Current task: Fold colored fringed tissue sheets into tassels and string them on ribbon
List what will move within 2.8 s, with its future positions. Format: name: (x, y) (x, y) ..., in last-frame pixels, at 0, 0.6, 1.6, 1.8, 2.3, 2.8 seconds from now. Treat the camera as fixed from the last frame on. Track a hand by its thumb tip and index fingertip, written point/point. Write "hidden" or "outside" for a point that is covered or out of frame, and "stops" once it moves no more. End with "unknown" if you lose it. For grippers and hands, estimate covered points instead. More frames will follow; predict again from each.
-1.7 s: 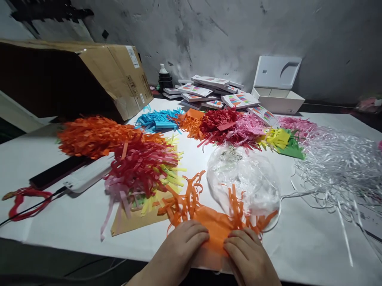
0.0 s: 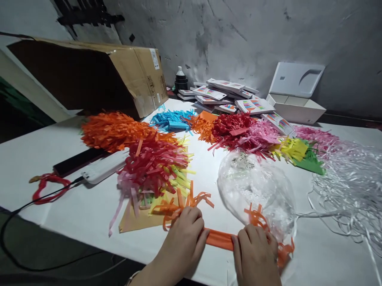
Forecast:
left hand: (203, 227)/(203, 236) (208, 236)/(211, 245) (215, 236)/(211, 245) (213, 239)/(211, 246) (212, 239)/(207, 248) (210, 236)/(210, 242)
right hand: (239, 235)/(237, 245) (224, 245)/(221, 247) (235, 248)/(225, 242) (228, 246)/(221, 241) (238, 248)/(229, 251) (238, 241)/(233, 246)

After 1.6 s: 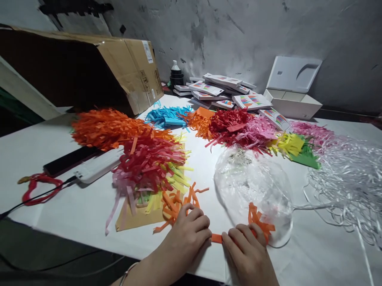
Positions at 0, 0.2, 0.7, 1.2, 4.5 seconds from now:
orange fringed tissue sheet: (217, 238) (216, 239) (217, 238) (221, 238) (267, 224)
left hand: (213, 232)/(210, 241) (211, 235)/(209, 242) (210, 235)/(206, 243) (208, 232)/(208, 237) (250, 187)/(256, 190)
right hand: (232, 243)/(223, 237) (226, 240)/(219, 236) (236, 243)/(227, 246) (235, 235)/(231, 240) (257, 220)/(267, 222)

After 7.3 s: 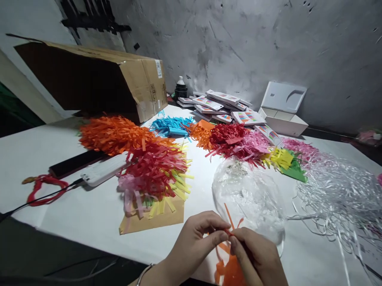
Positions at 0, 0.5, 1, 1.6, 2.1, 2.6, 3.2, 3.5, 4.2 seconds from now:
orange fringed tissue sheet: (230, 261) (187, 217) (160, 189) (143, 157) stops
stack of blue fringed tissue sheets: (171, 126) (171, 126) (171, 126) (171, 126) (169, 125) (175, 142) (190, 188) (202, 202) (204, 206)

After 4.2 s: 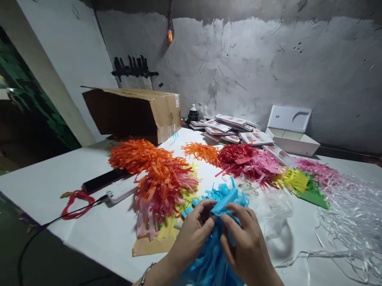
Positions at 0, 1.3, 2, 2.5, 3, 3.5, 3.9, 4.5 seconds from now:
stack of blue fringed tissue sheets: (216, 230) (219, 224) (195, 188) (190, 126) (193, 150) stops
single blue fringed tissue sheet: hidden hidden (259, 177) (256, 204) (254, 218) (251, 252) (257, 268) (271, 282)
left hand: (218, 215)/(218, 204) (210, 217)/(218, 212) (179, 156)/(179, 155) (188, 104)/(185, 99) (252, 216)/(256, 202) (256, 220)/(241, 214) (243, 219)/(240, 212) (264, 267)/(268, 245)
right hand: (227, 225)/(219, 220) (234, 211)/(225, 207) (282, 176)/(278, 172) (285, 205)/(274, 193) (261, 211)/(256, 201) (280, 247)/(267, 230) (298, 275)/(286, 251) (307, 280)/(290, 255)

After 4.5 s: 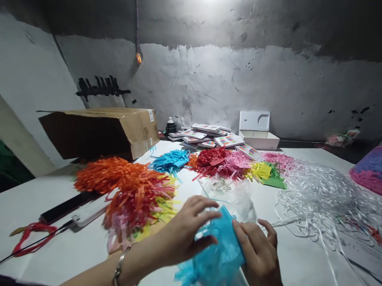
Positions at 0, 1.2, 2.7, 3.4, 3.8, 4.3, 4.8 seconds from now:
single blue fringed tissue sheet: (220, 248) (278, 232) (210, 258) (211, 257) (212, 252) (207, 248) (208, 250)
left hand: (215, 239)/(220, 221) (258, 279)/(262, 277) (198, 275)/(203, 281) (201, 268)/(206, 274) (201, 243)/(200, 251) (198, 242)/(199, 246) (205, 247)/(209, 249)
right hand: (247, 239)/(234, 224) (310, 235)/(300, 213) (225, 285)/(220, 279) (227, 274)/(216, 270) (220, 237)/(219, 244) (217, 252)/(210, 248) (214, 253)/(209, 248)

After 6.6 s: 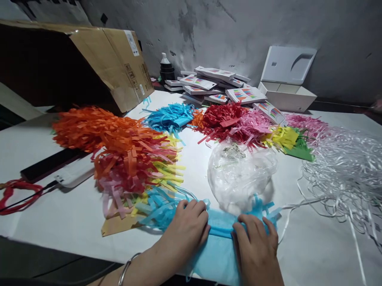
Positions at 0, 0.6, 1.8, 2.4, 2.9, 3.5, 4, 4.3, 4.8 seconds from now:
single blue fringed tissue sheet: (220, 233) (214, 235) (222, 231) (235, 227) (248, 249) (231, 232) (234, 213) (237, 214) (238, 217)
left hand: (207, 224)/(206, 225) (209, 229)/(209, 236) (218, 222)/(223, 226) (220, 249)/(225, 250) (263, 244)/(246, 234) (241, 205)/(236, 213) (221, 190)/(224, 197) (238, 181)/(243, 186) (235, 180)/(239, 185)
right hand: (235, 231)/(229, 230) (228, 239)/(220, 245) (240, 234)/(227, 226) (275, 225)/(261, 213) (264, 226)/(255, 226) (240, 214)/(238, 225) (261, 194)/(257, 202) (258, 193)/(257, 201) (258, 193)/(256, 199)

